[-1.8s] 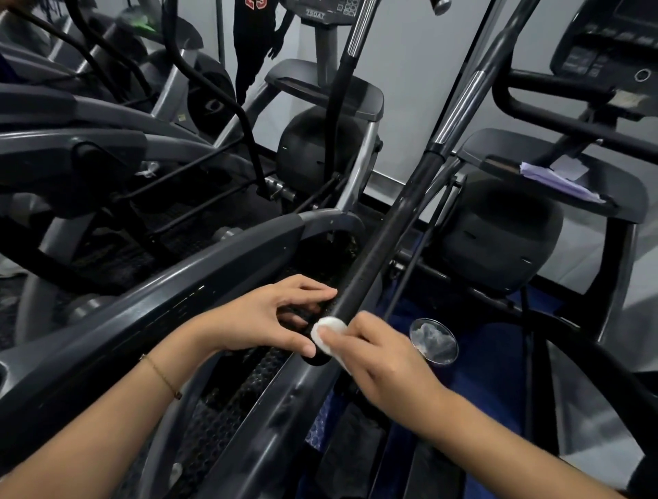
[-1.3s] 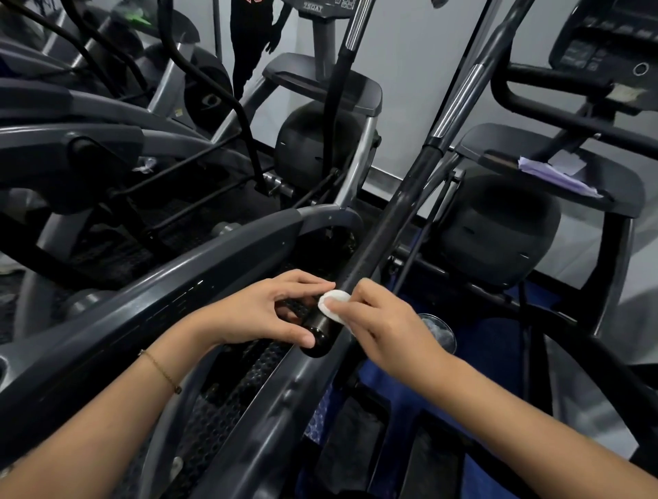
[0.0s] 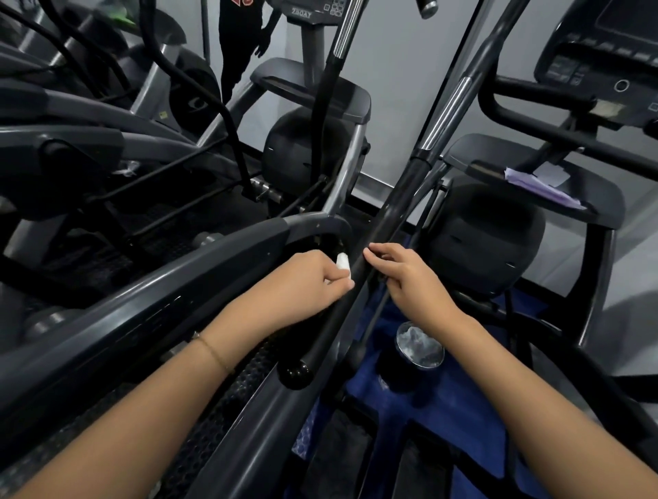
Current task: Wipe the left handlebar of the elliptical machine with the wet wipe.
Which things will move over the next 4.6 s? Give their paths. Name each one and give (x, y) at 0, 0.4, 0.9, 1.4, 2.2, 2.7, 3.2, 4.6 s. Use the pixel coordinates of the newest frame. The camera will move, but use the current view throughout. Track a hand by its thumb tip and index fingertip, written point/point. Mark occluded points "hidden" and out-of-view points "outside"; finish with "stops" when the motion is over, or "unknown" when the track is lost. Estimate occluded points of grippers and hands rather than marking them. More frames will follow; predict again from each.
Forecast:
white wet wipe: (342, 262) (344, 263) (375, 231) (403, 190) (389, 191) (388, 196) (386, 206) (347, 249)
left hand: (352, 279)/(344, 294) (346, 276)/(347, 288) (373, 244)/(379, 237) (407, 219)/(397, 195) (386, 202)/(389, 196) (384, 206)/(386, 200) (378, 220)/(380, 211) (339, 238)/(340, 223)
right hand: (393, 272)/(364, 249) (395, 272)/(363, 249) (442, 187)/(424, 149) (445, 194)/(423, 156) (447, 197)/(420, 158) (452, 196)/(419, 160) (430, 188)/(425, 155) (362, 266)/(362, 215)

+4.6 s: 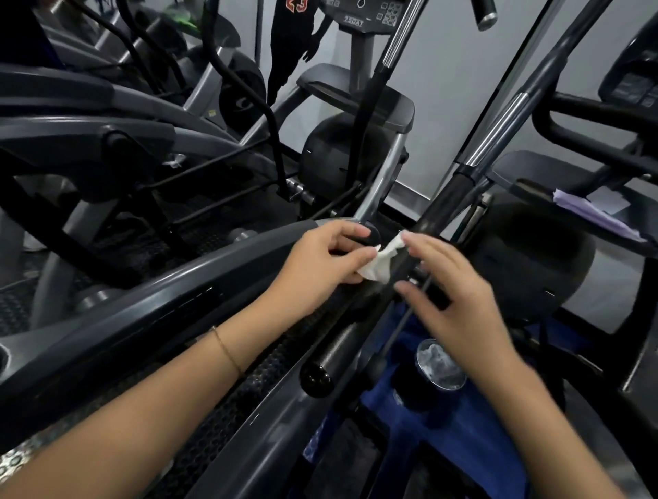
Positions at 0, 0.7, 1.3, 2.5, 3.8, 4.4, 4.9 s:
white wet wipe: (381, 261) (372, 295) (371, 297) (343, 295) (333, 308) (385, 304) (417, 257)
left hand: (373, 249)/(376, 234) (356, 339)/(350, 282) (354, 355)/(354, 294) (343, 303)/(345, 288) (327, 292)/(345, 305) (407, 248)/(404, 241) (416, 243)/(416, 228)
right hand: (395, 281)/(400, 229) (376, 296)/(370, 287) (379, 298)/(370, 284) (344, 306)/(343, 289) (411, 291)/(393, 275) (387, 315)/(387, 292) (419, 259)/(424, 249)

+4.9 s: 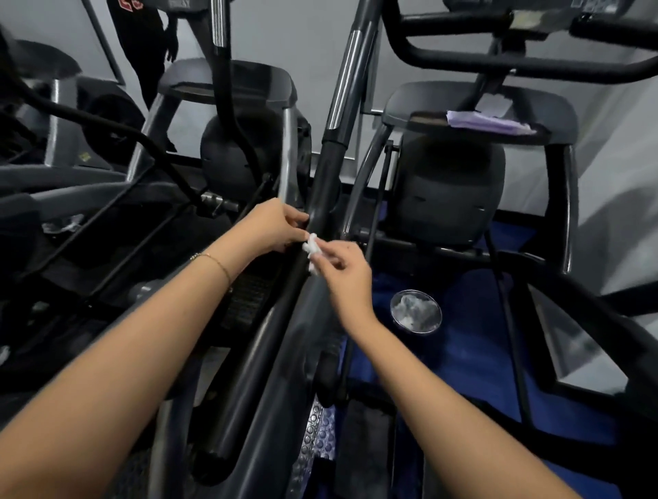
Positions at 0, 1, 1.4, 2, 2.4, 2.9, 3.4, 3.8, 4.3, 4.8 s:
white wet wipe: (313, 250) (311, 285) (296, 328) (270, 402) (230, 424) (241, 374) (287, 348) (292, 291) (298, 215) (318, 149)
left hand: (309, 233)/(307, 215) (312, 234)/(309, 215) (294, 292)/(287, 255) (287, 308)/(284, 265) (288, 309)/(286, 267) (288, 306)/(284, 265) (288, 304)/(284, 265) (289, 303)/(285, 262) (292, 192)/(303, 204) (315, 147)/(321, 158)
right hand: (315, 252)/(317, 237) (305, 286)/(295, 278) (292, 324)/(285, 320) (266, 387)/(260, 390) (231, 433)/(224, 406) (236, 382)/(239, 376) (278, 348)/(275, 340) (253, 383)/(241, 364) (296, 216)/(291, 205) (358, 150)/(336, 111)

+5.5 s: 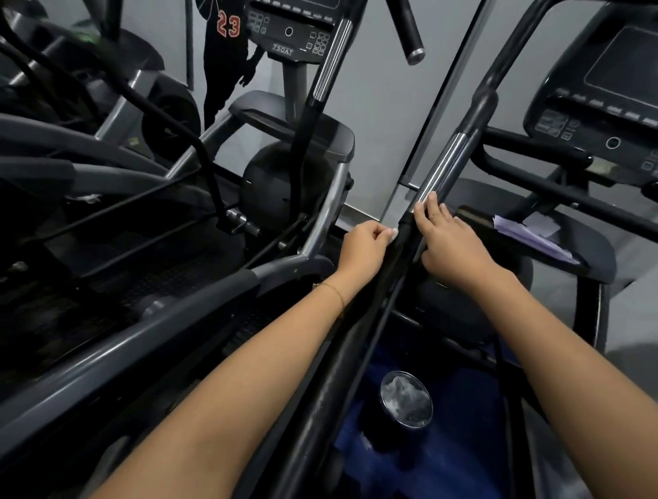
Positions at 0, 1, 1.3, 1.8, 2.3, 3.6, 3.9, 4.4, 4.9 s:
white wet wipe: (393, 234) (318, 397) (281, 493) (312, 397) (295, 428) (457, 141) (466, 140) (470, 146) (486, 115)
left hand: (393, 227)/(391, 238) (330, 394)/(323, 397) outside/(316, 456) outside/(277, 426) outside/(269, 405) (456, 181)/(432, 166) (469, 161)/(450, 144) (492, 127)/(477, 106) (473, 126)/(471, 103)
right hand: (433, 241)/(420, 195) (370, 316)/(352, 270) outside/(272, 464) (329, 403)/(305, 398) (325, 428)/(288, 416) (467, 147)/(458, 140) (476, 145)/(468, 131) (464, 153)/(462, 145) (480, 114)/(488, 111)

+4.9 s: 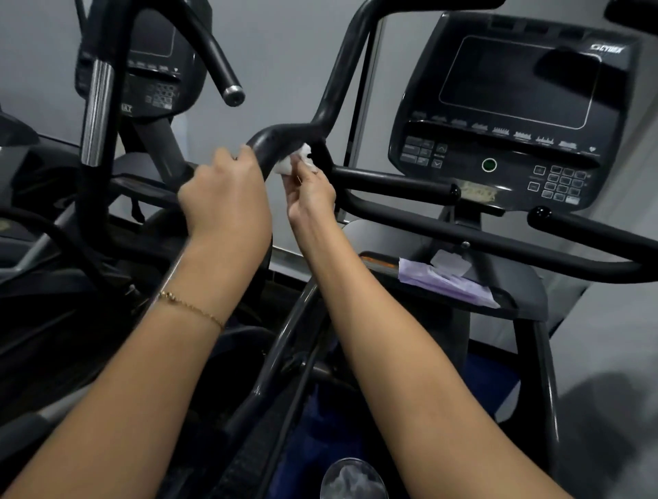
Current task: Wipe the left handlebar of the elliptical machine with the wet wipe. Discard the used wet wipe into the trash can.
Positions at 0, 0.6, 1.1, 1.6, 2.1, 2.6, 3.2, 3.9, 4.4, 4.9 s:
white wet wipe: (294, 160) (299, 162) (328, 129) (325, 97) (336, 79) (351, 169) (404, 166) (399, 177) (476, 210) (435, 343)
left hand: (240, 184)/(235, 152) (243, 184)/(236, 132) (283, 122)/(284, 105) unknown
right hand: (288, 160)/(293, 156) (295, 157)/(297, 157) (318, 131)/(313, 128) (320, 93)/(334, 98) (342, 79)/(339, 86) (365, 172)/(362, 168) (435, 157)/(427, 151) (407, 174)/(400, 172) (489, 214)/(479, 209) (439, 346)/(435, 342)

